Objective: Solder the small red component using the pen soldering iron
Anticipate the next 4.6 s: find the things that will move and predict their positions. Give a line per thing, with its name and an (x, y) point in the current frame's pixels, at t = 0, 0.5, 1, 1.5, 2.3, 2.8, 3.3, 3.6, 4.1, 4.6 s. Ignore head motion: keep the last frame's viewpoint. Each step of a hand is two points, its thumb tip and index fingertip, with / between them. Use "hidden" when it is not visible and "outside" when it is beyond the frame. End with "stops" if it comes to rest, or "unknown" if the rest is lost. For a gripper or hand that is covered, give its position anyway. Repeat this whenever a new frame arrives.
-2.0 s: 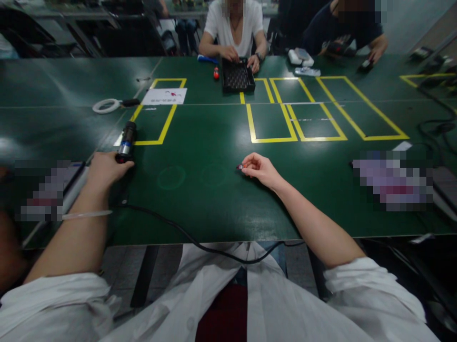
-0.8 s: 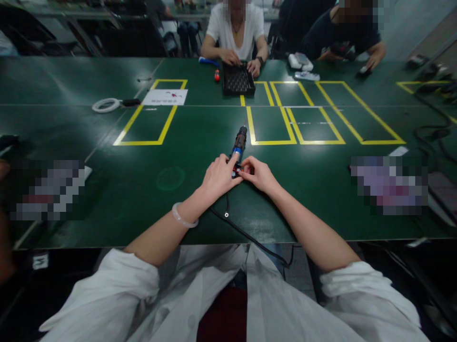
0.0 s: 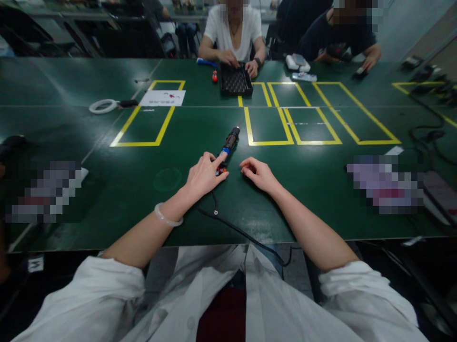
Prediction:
black and blue corded pen tool: (226, 150) (142, 144) (133, 144) (118, 144) stops
small red component: (222, 171) (219, 165) (216, 158) (212, 151) (236, 171) stops
left hand: (226, 173)/(225, 153) (148, 161)/(139, 147) unknown
right hand: (244, 171)/(240, 168) (241, 172)/(239, 172) (241, 173)/(239, 174) (240, 173)/(239, 171) (237, 176)/(239, 171) (236, 177)/(238, 171) (237, 173)/(239, 172) (237, 177)/(239, 171) stops

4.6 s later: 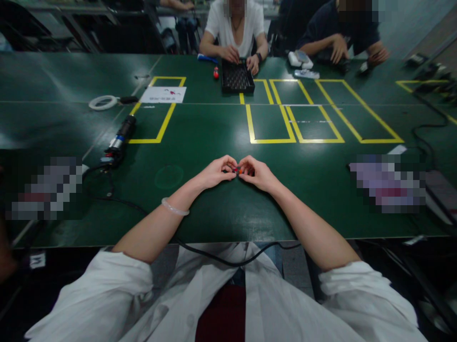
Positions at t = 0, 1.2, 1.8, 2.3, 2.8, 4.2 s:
black and blue corded pen tool: (119, 141) (119, 141) (119, 141) (121, 139) hidden (237, 148)
left hand: (237, 177)/(236, 167) (239, 173)/(236, 169) (202, 140)/(206, 142) (125, 153)/(102, 145) unknown

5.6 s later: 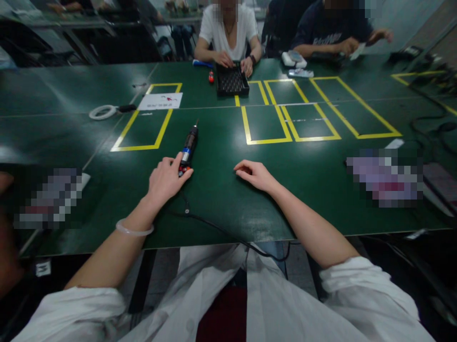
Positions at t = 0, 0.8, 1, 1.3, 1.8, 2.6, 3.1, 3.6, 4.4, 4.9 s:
black and blue corded pen tool: (188, 151) (126, 146) stops
small red component: (184, 170) (127, 162) (147, 164) (177, 167) (233, 172) stops
left hand: (191, 169)/(181, 154) (132, 162)/(118, 158) (127, 157)/(116, 158) (194, 154)/(196, 155) (235, 167)/(236, 156) (237, 173)/(235, 170) (235, 168)/(234, 172) (235, 170)/(234, 171) (236, 177)/(233, 171) (236, 177)/(234, 170)

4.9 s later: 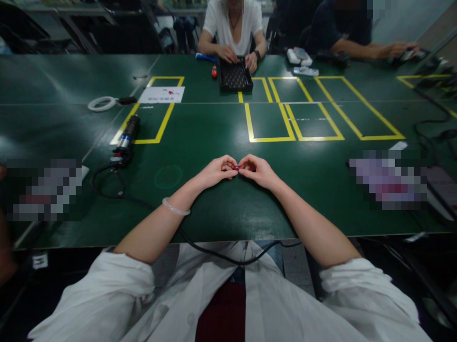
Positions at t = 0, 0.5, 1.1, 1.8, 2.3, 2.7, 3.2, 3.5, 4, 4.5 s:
black and blue corded pen tool: (126, 140) (126, 140) (126, 140) (126, 140) (129, 139) (135, 140) (193, 142) (225, 145) (230, 148) (230, 147)
left hand: (239, 174)/(237, 167) (238, 175)/(235, 168) (239, 173)/(236, 166) (151, 147)/(129, 138) (135, 159)/(123, 154) (145, 159)/(129, 154) (202, 164)/(191, 152) (231, 171)/(221, 157) (235, 173)/(227, 156) (236, 173)/(228, 155)
right hand: (239, 172)/(240, 168) (239, 173)/(240, 169) (240, 172)/(241, 168) (241, 171)/(242, 168) (241, 172)/(242, 168) (240, 172)/(240, 168) (240, 171)/(242, 166) (246, 167)/(246, 164) (241, 171)/(243, 168) (237, 169)/(237, 170)

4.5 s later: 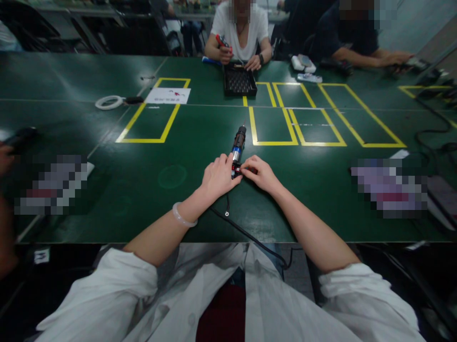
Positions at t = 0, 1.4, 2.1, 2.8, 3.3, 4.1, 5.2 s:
black and blue corded pen tool: (237, 150) (163, 144) (148, 142) (131, 139) stops
small red component: (238, 170) (158, 161) (195, 161) (239, 161) (241, 170) stops
left hand: (240, 175)/(233, 157) (166, 160)/(158, 145) unknown

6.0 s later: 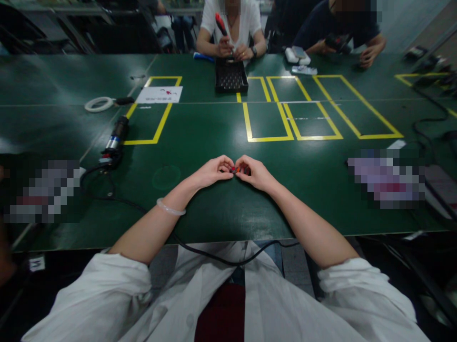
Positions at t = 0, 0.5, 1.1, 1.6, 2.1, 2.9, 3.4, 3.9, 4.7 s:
black and blue corded pen tool: (115, 142) (115, 142) (115, 142) (115, 142) (115, 142) (113, 144) (130, 142) (218, 142) (236, 147)
left hand: (234, 178)/(233, 168) (235, 175)/(234, 169) (235, 173)/(234, 169) (235, 174)/(234, 169) (230, 171)/(231, 164) (119, 165)/(102, 156) (143, 162)/(133, 153) (222, 168)/(216, 150) (235, 173)/(233, 154)

